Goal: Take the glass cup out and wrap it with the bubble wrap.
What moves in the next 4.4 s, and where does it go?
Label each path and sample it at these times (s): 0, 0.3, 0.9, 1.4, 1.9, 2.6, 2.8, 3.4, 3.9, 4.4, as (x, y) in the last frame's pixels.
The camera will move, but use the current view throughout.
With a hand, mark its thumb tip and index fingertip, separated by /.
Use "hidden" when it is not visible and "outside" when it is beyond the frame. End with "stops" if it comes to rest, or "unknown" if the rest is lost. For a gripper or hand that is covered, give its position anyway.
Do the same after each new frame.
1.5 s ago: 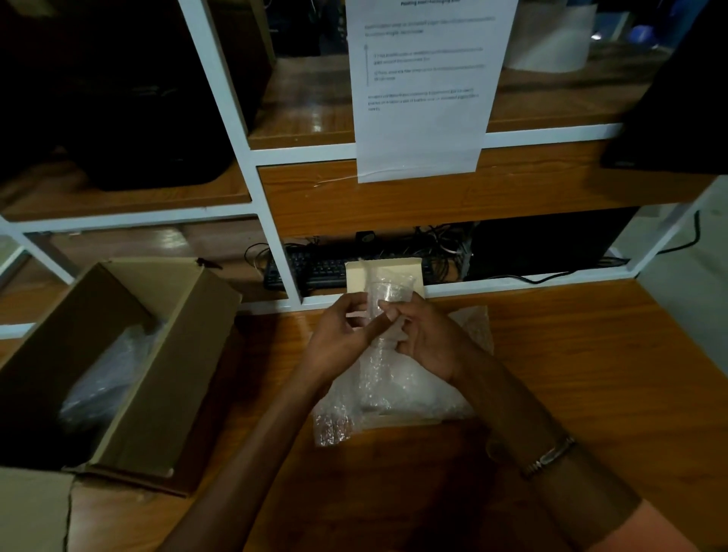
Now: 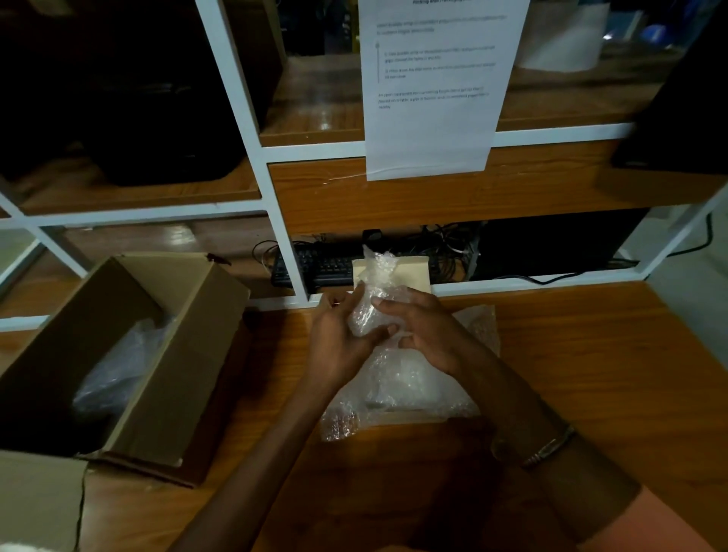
clear glass cup: (379, 315) (395, 301) (370, 321) (368, 307) (387, 319) (407, 364) (392, 369) (379, 365) (385, 370) hidden
clear glass cup: (503, 448) (503, 448) (503, 448) (503, 448) (503, 448) (503, 448) (503, 448) (503, 448) (503, 448) (517, 444)
small bubble wrap sheet: (375, 305) (378, 303) (368, 317) (366, 305) (390, 314) (403, 367) (392, 372) (377, 365) stops
left hand: (390, 323)/(360, 281) (356, 303)/(372, 317) (373, 315)/(375, 312) (365, 314)/(362, 298) (366, 311)/(372, 296) (394, 362)/(392, 366) (382, 372)/(373, 355) (380, 389)/(372, 379) (384, 424)/(383, 417) (458, 478)/(468, 456)
right hand: (370, 303)/(375, 293) (397, 291)/(390, 284) (376, 332)/(371, 309) (392, 313)/(387, 303) (388, 317)/(405, 300) (404, 345)/(411, 349) (381, 344)/(392, 345) (386, 381)/(385, 353) (435, 357)/(435, 346) (526, 450)/(517, 425)

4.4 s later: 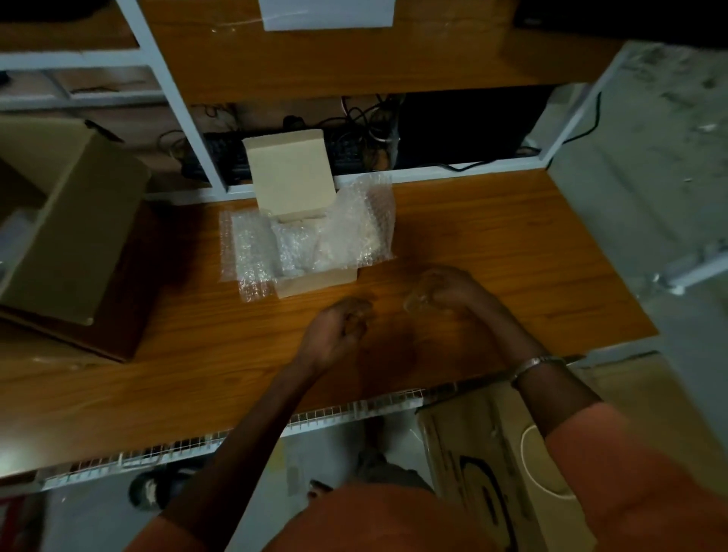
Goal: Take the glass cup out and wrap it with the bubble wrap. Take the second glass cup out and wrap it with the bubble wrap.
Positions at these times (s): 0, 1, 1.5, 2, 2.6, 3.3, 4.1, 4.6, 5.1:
clear glass cup: (422, 302) outside outside outside (210, 242) (278, 280) (344, 227) (355, 156) (322, 197)
small bubble wrap sheet: (14, 237) (14, 237) outside (5, 100) (235, 225) (284, 277) (308, 215) (279, 186) (314, 194)
left hand: (365, 320)/(375, 304) outside outside outside (208, 230)/(227, 221) (245, 247)/(238, 245) (271, 184)/(277, 190) (264, 157)/(269, 164) (308, 187)/(300, 182)
right hand: (425, 298)/(420, 283) outside (4, 257)/outside (43, 78)/(35, 19) (258, 217)/(241, 221) (293, 261)/(279, 252) (328, 207)/(339, 181) (334, 116)/(340, 117) (316, 144)/(324, 149)

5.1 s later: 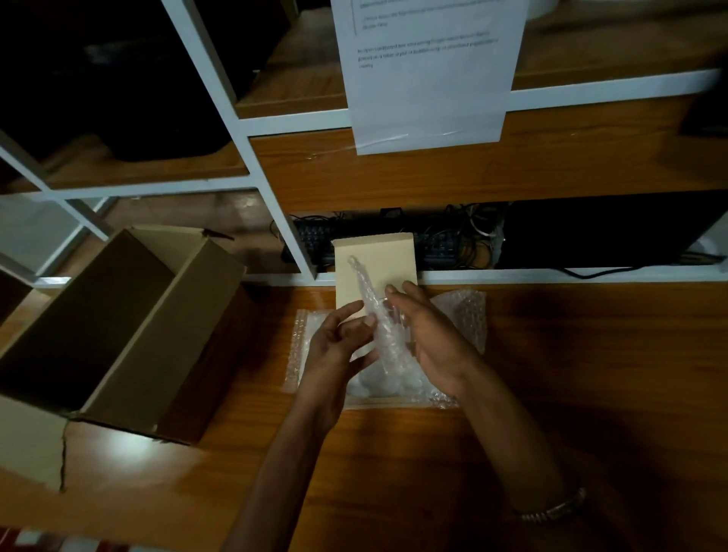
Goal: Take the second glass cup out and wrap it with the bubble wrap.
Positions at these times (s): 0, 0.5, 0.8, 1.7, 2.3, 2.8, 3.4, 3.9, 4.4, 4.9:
clear glass cup: (395, 322) (382, 319) (381, 324) (391, 331) (385, 335) hidden hidden hidden hidden hidden
small bubble wrap sheet: (383, 324) (371, 322) (375, 329) (396, 332) (384, 318) (428, 298) (415, 286) (379, 334) (390, 335) (390, 339)
left hand: (374, 324)/(370, 309) (376, 333)/(366, 311) (378, 336)/(355, 306) (379, 335)/(361, 307) (388, 330)/(387, 308) (371, 319)/(385, 302) (412, 314)/(405, 285) (378, 326)/(378, 316) (384, 331)/(379, 299) (387, 334)/(369, 290)
right hand: (387, 282)/(402, 273) (376, 319)/(390, 282) (393, 297)/(383, 287) (421, 305)/(413, 299) (367, 317)/(399, 292) (403, 304)/(435, 288) (424, 283)/(439, 279) (385, 329)/(370, 293) (389, 321)/(388, 317) (389, 311)/(388, 310)

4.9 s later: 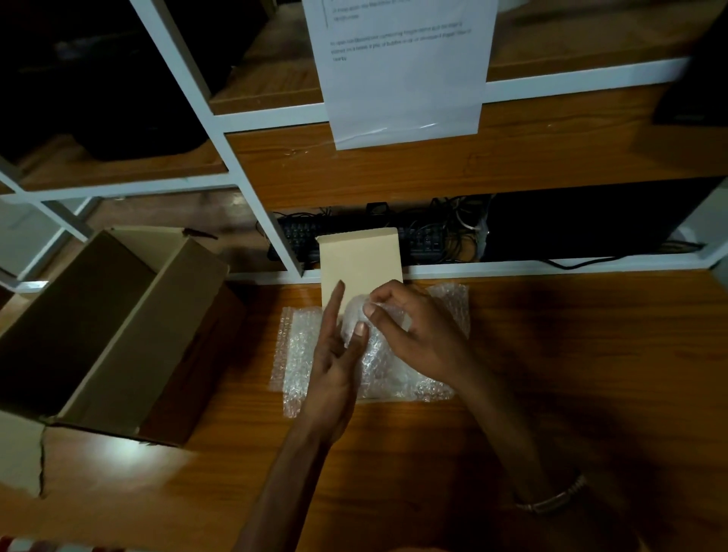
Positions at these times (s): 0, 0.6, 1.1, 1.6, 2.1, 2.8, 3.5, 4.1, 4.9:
small bubble wrap sheet: (370, 333) (368, 336) (375, 323) (378, 351) (369, 352) (362, 356) (367, 360) (367, 360) hidden
wide bubble wrap sheet: (384, 373) (384, 373) (384, 373) (384, 373) (384, 373) (384, 373) (347, 376) (351, 368) (351, 351)
left hand: (368, 329)/(349, 285) (353, 312)/(368, 308) (367, 319)/(345, 274) (353, 339)/(359, 327) (340, 370)/(342, 342) (360, 370)/(349, 340) (332, 356)/(320, 324) (317, 363)/(289, 334) (347, 357)/(343, 330)
right hand: (369, 306)/(368, 305) (362, 348)/(381, 309) (373, 352)/(390, 302) (374, 371)/(378, 318) (372, 348)/(388, 337) (378, 360)/(370, 330) (385, 351)/(385, 324) (409, 353)/(418, 329) (361, 343)/(379, 310)

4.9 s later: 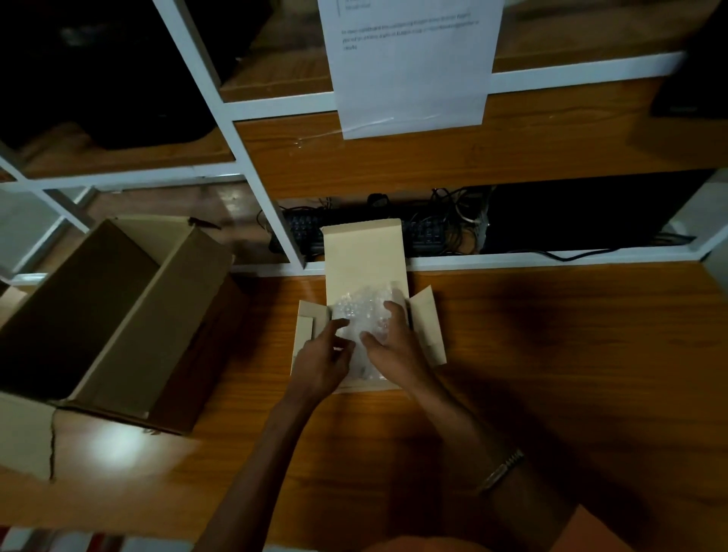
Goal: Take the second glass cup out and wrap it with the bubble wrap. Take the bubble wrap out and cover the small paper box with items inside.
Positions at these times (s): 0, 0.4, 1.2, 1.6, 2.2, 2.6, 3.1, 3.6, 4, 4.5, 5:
wide bubble wrap sheet: (364, 330) (368, 335) (364, 335) (372, 337) (367, 338) (358, 339) (363, 339) (367, 338) (368, 344) stops
long bubble wrap sheet: hidden hidden hidden hidden hidden hidden hidden hidden hidden (106, 340) (159, 349)
left hand: (352, 344)/(348, 318) (359, 352)/(355, 325) (357, 346)/(344, 307) (367, 353)/(362, 319) (373, 347)/(365, 326) (354, 361)/(356, 333) (370, 359)/(350, 311) (368, 362)/(351, 308) (276, 320)/(272, 292) (33, 348)/(37, 329) (13, 339)/(20, 312)
right hand: (367, 330)/(383, 298) (382, 335)/(384, 312) (374, 353)/(368, 343) (380, 349)/(371, 338) (369, 353)/(372, 324) (367, 355)/(376, 320) (372, 364)/(369, 314) (372, 362)/(368, 307) (292, 291)/(286, 268) (100, 301)/(100, 288) (170, 332)/(166, 314)

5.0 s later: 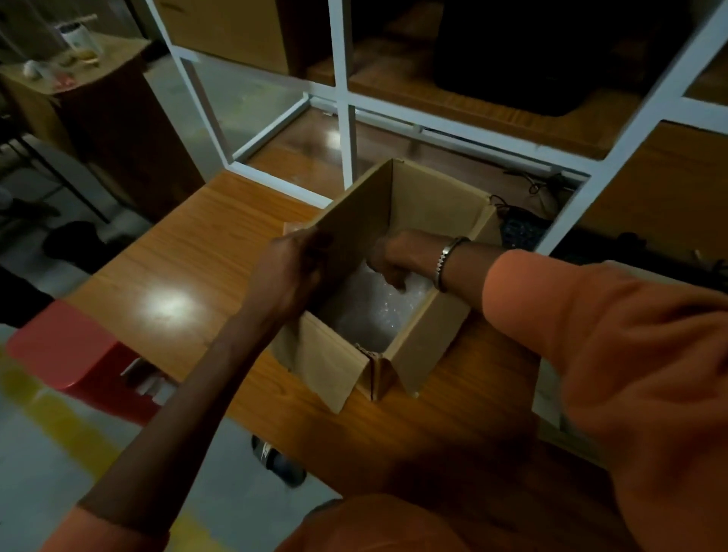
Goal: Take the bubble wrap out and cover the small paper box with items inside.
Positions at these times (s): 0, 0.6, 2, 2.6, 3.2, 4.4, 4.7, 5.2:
long bubble wrap sheet: (373, 305) (415, 266) (689, 439) (623, 409) (610, 408) (665, 425) (703, 439) (673, 430)
left hand: (321, 258)/(332, 233) (440, 214)/(443, 223) (589, 354)/(546, 327) (586, 424)/(591, 358) (570, 423)/(587, 358) (602, 362)/(580, 322) (682, 408)/(640, 357) (645, 359)/(632, 377)
right hand: (397, 297)/(390, 273) (467, 196)/(466, 188) outside (680, 471)/(678, 411) (669, 453)/(670, 415) outside/(721, 437) outside (679, 376)/(684, 344)

